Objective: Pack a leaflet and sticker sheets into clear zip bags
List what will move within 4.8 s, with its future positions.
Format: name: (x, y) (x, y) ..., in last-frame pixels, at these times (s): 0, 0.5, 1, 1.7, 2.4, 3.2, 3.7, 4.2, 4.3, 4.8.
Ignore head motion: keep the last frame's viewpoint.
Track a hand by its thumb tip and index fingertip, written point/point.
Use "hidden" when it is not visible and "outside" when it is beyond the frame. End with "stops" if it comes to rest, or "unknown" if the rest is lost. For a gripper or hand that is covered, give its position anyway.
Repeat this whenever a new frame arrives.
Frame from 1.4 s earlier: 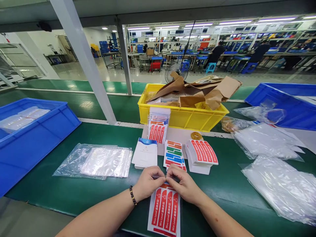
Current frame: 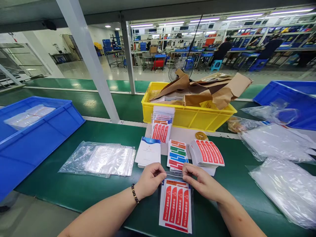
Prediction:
empty clear zip bag: hidden hidden hidden hidden (112, 159) (158, 180) (156, 181) (150, 181) (152, 182) (163, 187)
left hand: (167, 174)/(164, 177) (169, 185)/(173, 179) outside/(196, 203) outside/(205, 204) (118, 166)/(116, 165) (174, 178)/(169, 180) (172, 173)/(170, 179) (166, 176)/(164, 183) (167, 175)/(165, 183) (174, 185)/(169, 189)
right hand: (184, 176)/(187, 180) (181, 174)/(185, 179) (180, 170)/(181, 175) (182, 172)/(181, 175) (181, 170)/(180, 170) (173, 172)/(166, 163) (173, 177)/(172, 181) (170, 175)/(173, 182) (170, 174)/(174, 183) (169, 181)/(177, 188)

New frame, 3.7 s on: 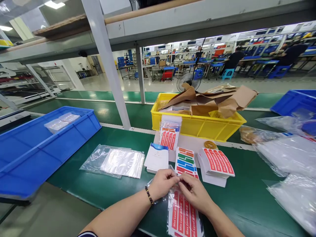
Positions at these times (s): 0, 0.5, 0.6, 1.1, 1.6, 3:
empty clear zip bag: (163, 185) (158, 186) (159, 186) (170, 191) (174, 190) (189, 207)
left hand: (179, 178)/(176, 184) (173, 182)/(172, 188) (174, 180)/(172, 188) (181, 190)/(176, 194) (176, 178)/(172, 187) (174, 175)/(179, 172)
right hand: (179, 182)/(178, 186) (177, 181)/(180, 189) (177, 180)/(181, 189) (176, 186)/(184, 194) (178, 177)/(182, 191) (194, 179)/(189, 176)

